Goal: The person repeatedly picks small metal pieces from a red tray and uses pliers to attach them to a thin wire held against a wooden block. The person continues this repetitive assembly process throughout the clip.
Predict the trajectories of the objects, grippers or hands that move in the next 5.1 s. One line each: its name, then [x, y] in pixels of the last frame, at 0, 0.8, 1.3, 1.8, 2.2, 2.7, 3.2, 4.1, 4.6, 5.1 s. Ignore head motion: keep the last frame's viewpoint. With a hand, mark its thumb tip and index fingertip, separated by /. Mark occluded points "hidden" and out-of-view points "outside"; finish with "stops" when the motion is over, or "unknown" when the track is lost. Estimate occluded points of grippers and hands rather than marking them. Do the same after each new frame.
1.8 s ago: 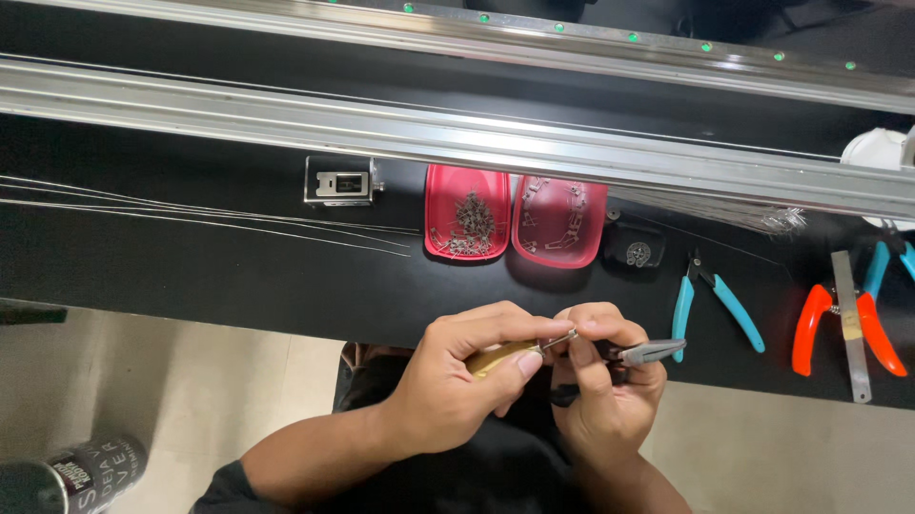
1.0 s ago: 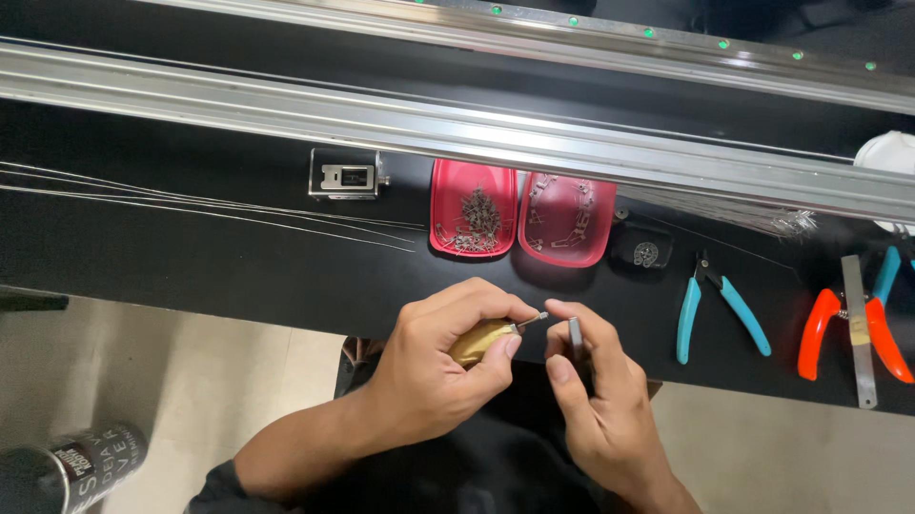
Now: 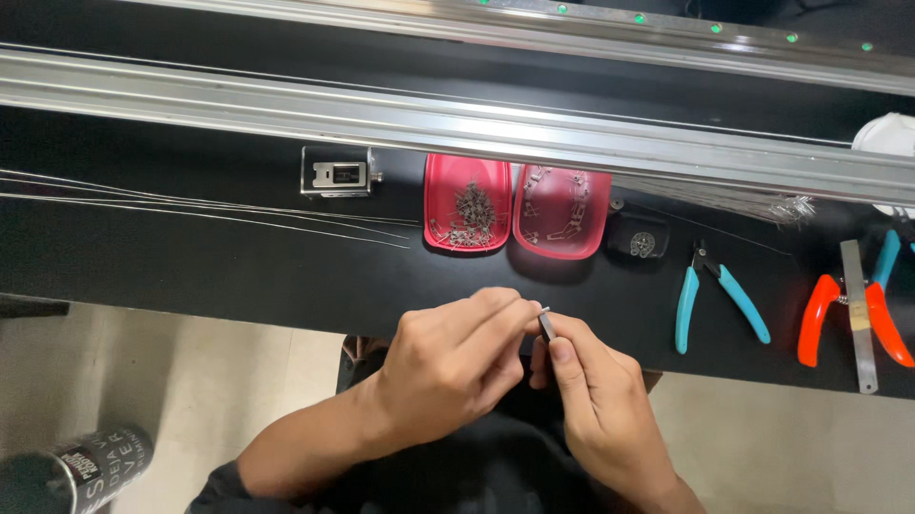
wooden-handled mandrel tool: [523, 324] [484, 330] [493, 335] [495, 335] [485, 316] [416, 215] [435, 224] [480, 321] [487, 343] [480, 333]
black-handled pliers: [549, 334] [529, 331] [533, 334] [538, 332] [587, 331] [555, 378] [543, 383] [584, 314] [605, 333] [566, 344]
left hand: [512, 328]/[535, 309] [505, 326]/[519, 319] [513, 337]/[525, 321] [513, 341]/[527, 324] [503, 322]/[521, 308] [427, 224]/[427, 200] [432, 233]/[422, 233] [476, 333]/[531, 310] [518, 343]/[546, 317] [502, 331]/[518, 309]
right hand: [558, 343]/[524, 329] [534, 342]/[518, 331] [542, 346]/[533, 369] [548, 339]/[537, 370] [592, 341]/[563, 354] [535, 389]/[536, 393] [519, 397]/[511, 390] [547, 316]/[543, 308] [556, 323]/[561, 313] [534, 375]/[541, 292]

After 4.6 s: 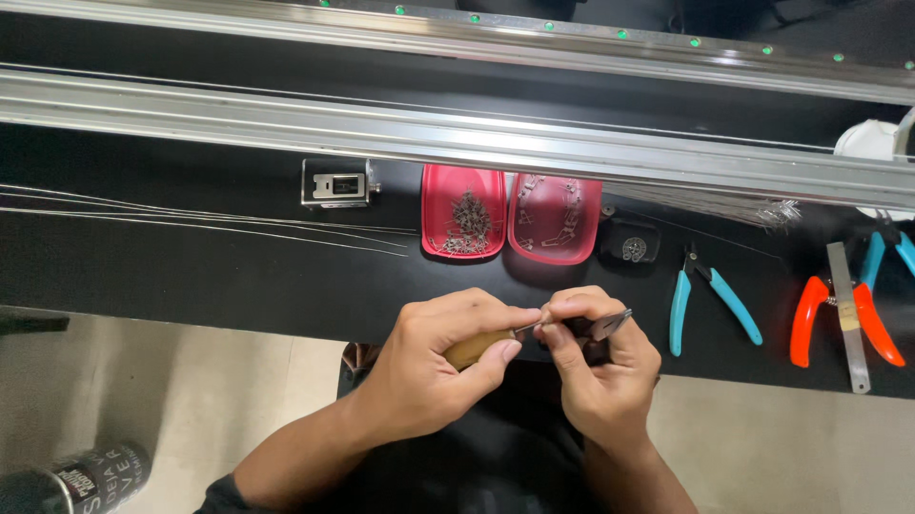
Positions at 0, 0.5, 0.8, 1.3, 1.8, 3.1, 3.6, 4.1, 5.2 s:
wooden-handled mandrel tool: [483, 344] [476, 334] [473, 338] [489, 335] [471, 339] [482, 336] [478, 314] [430, 212] [437, 258]
black-handled pliers: [598, 333] [560, 344] [538, 333] [523, 334] [522, 334] [528, 331] [580, 333] [554, 345] [566, 351]
left hand: [513, 344]/[539, 317] [498, 332]/[513, 310] [498, 332]/[510, 312] [494, 327]/[509, 314] [490, 329]/[498, 317] [504, 337]/[512, 322] [502, 320]/[511, 312] [435, 219]/[418, 222] [477, 274]/[476, 278]
right hand: [550, 324]/[554, 314] [530, 375]/[535, 294] [542, 347]/[524, 318] [532, 348]/[509, 341] [527, 347]/[505, 327] [536, 341]/[519, 359] [593, 336]/[556, 341] [566, 354]/[536, 359] [524, 340]/[527, 336]

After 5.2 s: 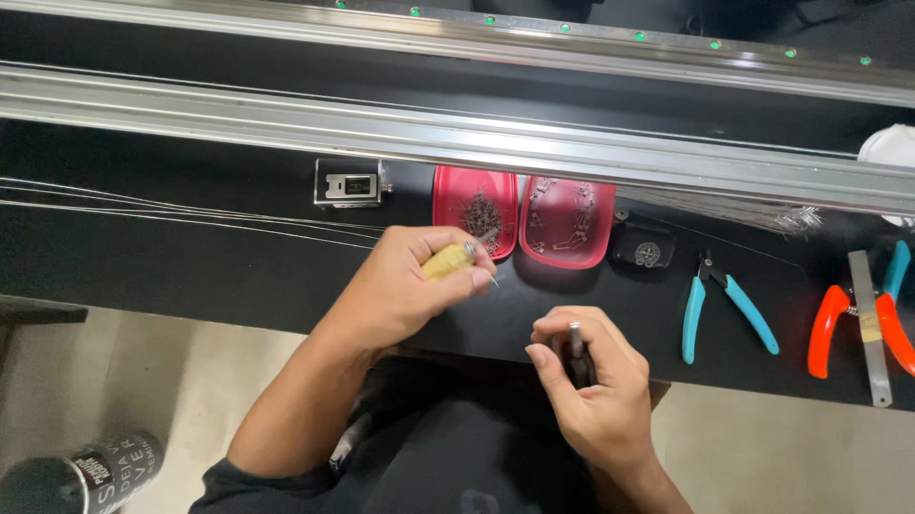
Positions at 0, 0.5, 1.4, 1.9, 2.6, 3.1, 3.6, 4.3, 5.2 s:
wooden-handled mandrel tool: [449, 258] [492, 322] [507, 353] [506, 351] [491, 340] [481, 336] [482, 347] [497, 345] [488, 346]
black-handled pliers: [578, 356] [587, 366] [607, 357] [606, 338] [547, 338] [551, 337] [530, 345] [543, 342] [542, 337]
left hand: [489, 276]/[488, 279] [531, 344]/[529, 346] [537, 352]/[566, 325] [534, 350]/[556, 327] [519, 334]/[537, 319] [507, 330]/[523, 311] [507, 338]/[523, 326] [522, 343]/[537, 322] [514, 344]/[525, 323]
right hand: [535, 343]/[539, 339] [540, 346]/[546, 337] [571, 338]/[571, 332] [554, 337]/[570, 322] [552, 350]/[533, 328] [555, 352]/[531, 332] [538, 361]/[520, 348] [552, 354]/[532, 349] [551, 348]/[527, 353]

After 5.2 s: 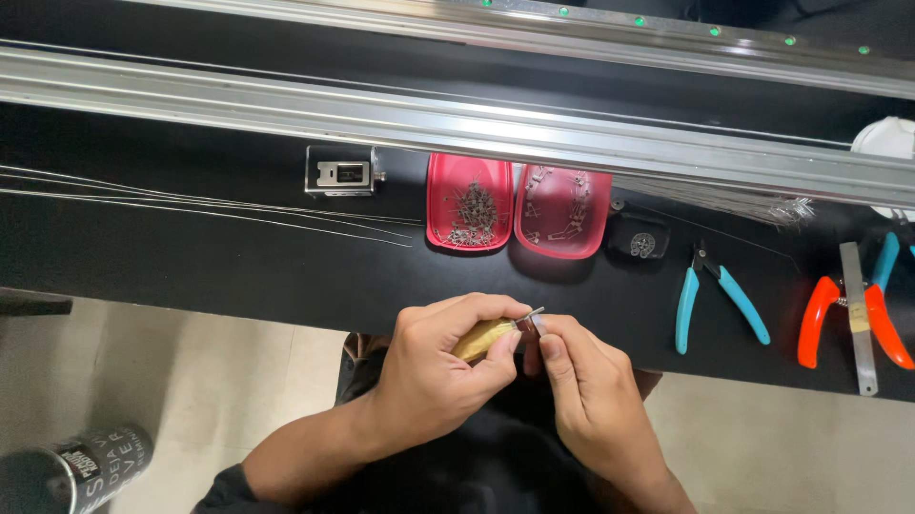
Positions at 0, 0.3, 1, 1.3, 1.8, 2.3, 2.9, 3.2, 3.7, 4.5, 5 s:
wooden-handled mandrel tool: [485, 337] [481, 331] [487, 302] [448, 212] [432, 235] [475, 331] [484, 363] [482, 368] [479, 366] [479, 337] [506, 328]
black-handled pliers: [539, 328] [548, 325] [566, 330] [566, 354] [567, 363] [551, 407] [604, 351] [595, 346] [540, 356] [550, 330] [536, 322]
left hand: [511, 335]/[523, 314] [507, 330]/[521, 307] [514, 303]/[529, 287] [453, 222]/[460, 185] [471, 231]/[473, 229] [508, 349]/[523, 349] [517, 365]/[537, 340] [517, 370]/[530, 342] [506, 357]/[517, 333] [504, 330]/[519, 302] [516, 325]/[524, 298]
right hand: [548, 340]/[524, 344] [558, 337]/[531, 334] [565, 344]/[548, 335] [557, 364]/[542, 359] [533, 355]/[538, 353] [524, 346]/[528, 346] [555, 342]/[550, 337] [542, 348]/[541, 341] [548, 377]/[529, 336] [558, 351]/[526, 316] [546, 343]/[523, 319]

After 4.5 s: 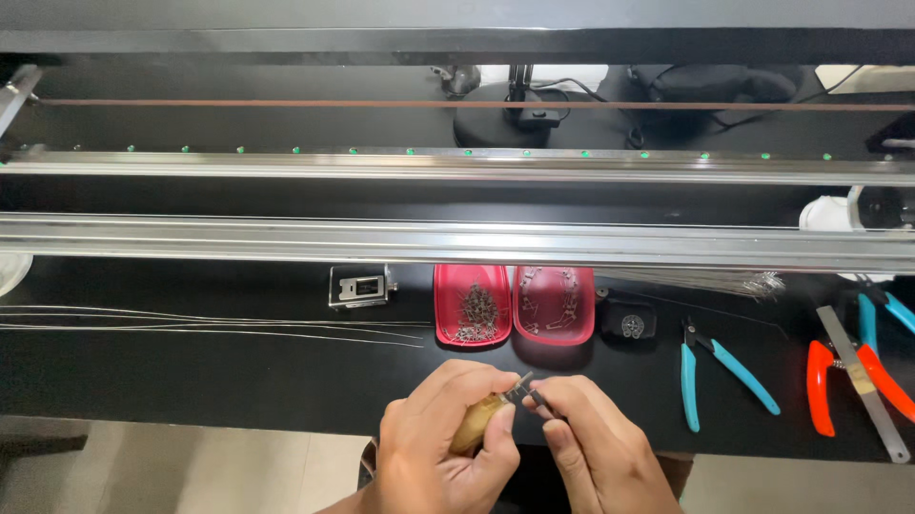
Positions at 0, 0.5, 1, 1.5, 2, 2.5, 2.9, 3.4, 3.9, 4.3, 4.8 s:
wooden-handled mandrel tool: [480, 418] [504, 409] [487, 421] [487, 413] [484, 407] [487, 406] [476, 389] [504, 389] [509, 392] [512, 392] [520, 392]
black-handled pliers: [545, 410] [534, 405] [534, 411] [538, 403] [532, 407] [555, 409] [718, 375] [553, 414] [550, 406] [552, 406] [558, 408]
blue-handled flush cutters: [709, 361] [709, 361] [709, 361] [709, 361] [709, 361] [709, 361] [709, 361] [554, 418] [545, 414] [546, 414] [554, 416]
left hand: [501, 410]/[510, 384] [513, 406]/[516, 382] [514, 412]/[523, 398] [511, 407]/[519, 388] [510, 397]/[518, 381] [514, 401]/[521, 384] [491, 379]/[491, 362] [508, 394]/[503, 377] [512, 396]/[507, 380] [516, 397]/[511, 378] [522, 397]/[518, 380]
right hand: [552, 427]/[525, 400] [545, 423]/[524, 404] [541, 423]/[524, 416] [544, 417]/[521, 415] [540, 418]/[521, 411] [561, 431]/[552, 425] [673, 387]/[725, 342] [561, 433]/[546, 393] [544, 429]/[538, 380] [547, 431]/[541, 387] [556, 431]/[543, 397]

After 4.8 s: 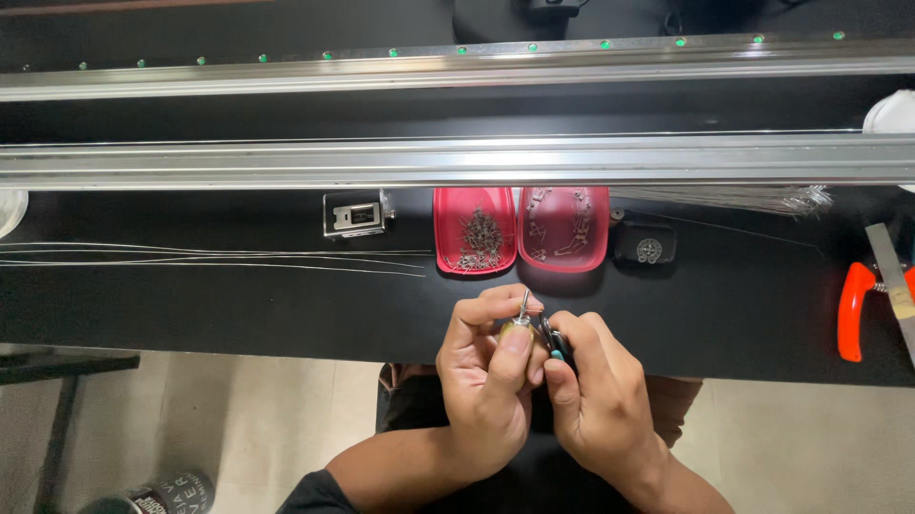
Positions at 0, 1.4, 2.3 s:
wooden-handled mandrel tool: [519, 327] [485, 303] [451, 304]
black-handled pliers: [559, 344] [626, 294] [638, 305]
blue-handled flush cutters: [556, 351] [620, 278] [603, 289]
left hand: [522, 332]/[517, 315] [482, 305]/[493, 299] [492, 356]/[470, 294]
right hand: [558, 367]/[547, 330] [603, 310]/[615, 279] [559, 366]/[565, 348]

